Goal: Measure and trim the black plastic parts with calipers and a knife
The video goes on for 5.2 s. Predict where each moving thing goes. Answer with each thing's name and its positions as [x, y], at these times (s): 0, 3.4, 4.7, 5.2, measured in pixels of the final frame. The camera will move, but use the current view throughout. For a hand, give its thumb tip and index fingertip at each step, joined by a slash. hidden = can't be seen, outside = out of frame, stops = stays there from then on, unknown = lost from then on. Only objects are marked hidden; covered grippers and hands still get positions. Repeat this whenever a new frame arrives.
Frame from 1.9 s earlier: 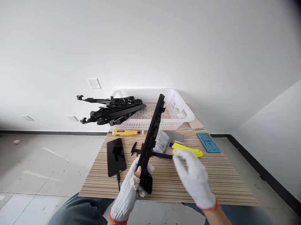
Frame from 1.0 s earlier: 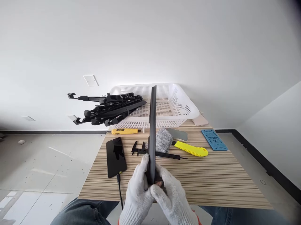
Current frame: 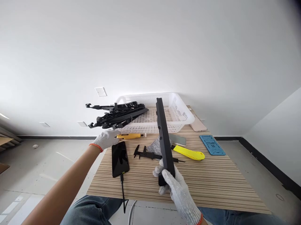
long black plastic part: [164, 141] [62, 158] [83, 161] [85, 157]
orange-yellow handled trimming tool: [130, 136] [22, 178] [58, 185] [70, 183]
left hand: [120, 139]/[120, 135] [24, 190]/[21, 196] [47, 204]/[50, 202] [55, 205]/[61, 198]
right hand: [163, 168]/[160, 163] [76, 155]/[84, 165] [87, 149]/[89, 162] unknown

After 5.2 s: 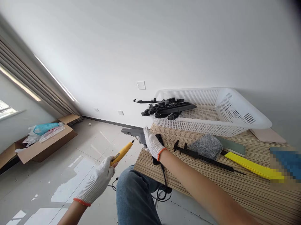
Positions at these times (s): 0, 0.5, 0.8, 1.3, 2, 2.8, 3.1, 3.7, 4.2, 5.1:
orange-yellow handled trimming tool: [122, 153] [111, 149] [120, 146] [121, 148] [123, 148] [121, 148] [112, 141] [117, 145] [118, 148] [113, 148]
left hand: [115, 165]/[116, 162] [105, 162]/[105, 160] [117, 155]/[117, 155] [119, 155]/[118, 156] [119, 157]/[119, 157] [117, 156]/[117, 159] [110, 148]/[110, 151] [113, 153]/[113, 153] [114, 156]/[113, 156] [110, 155]/[111, 158]

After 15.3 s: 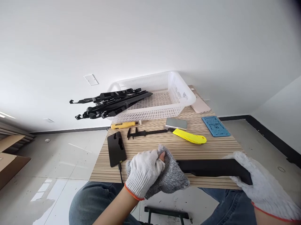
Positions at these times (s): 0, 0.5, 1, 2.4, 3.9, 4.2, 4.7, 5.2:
long black plastic part: hidden hidden hidden [176, 163] [175, 157] [179, 158] [181, 155] [179, 152]
grey cloth: [162, 172] [193, 174] [215, 180] [195, 172] [179, 172] [157, 171] [159, 169] [161, 168]
left hand: [160, 155]/[157, 160] [209, 166]/[203, 158] [230, 163]/[223, 143] [201, 151]/[192, 132] [187, 148]/[191, 144] [171, 155]/[176, 148] [174, 153]/[179, 153] [173, 150]/[168, 132]

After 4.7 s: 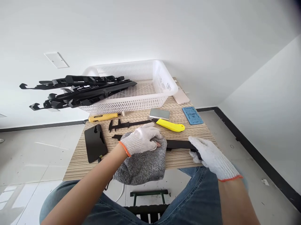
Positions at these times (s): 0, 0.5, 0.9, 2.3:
long black plastic part: [162, 144] [160, 142] [158, 138] [159, 140]
left hand: [156, 143]/[160, 143] [155, 140]/[151, 123] [145, 140]/[142, 128] [148, 138]/[147, 135]
right hand: [183, 139]/[189, 146] [188, 138]/[190, 147] [190, 139]/[191, 149] [189, 142]/[190, 148]

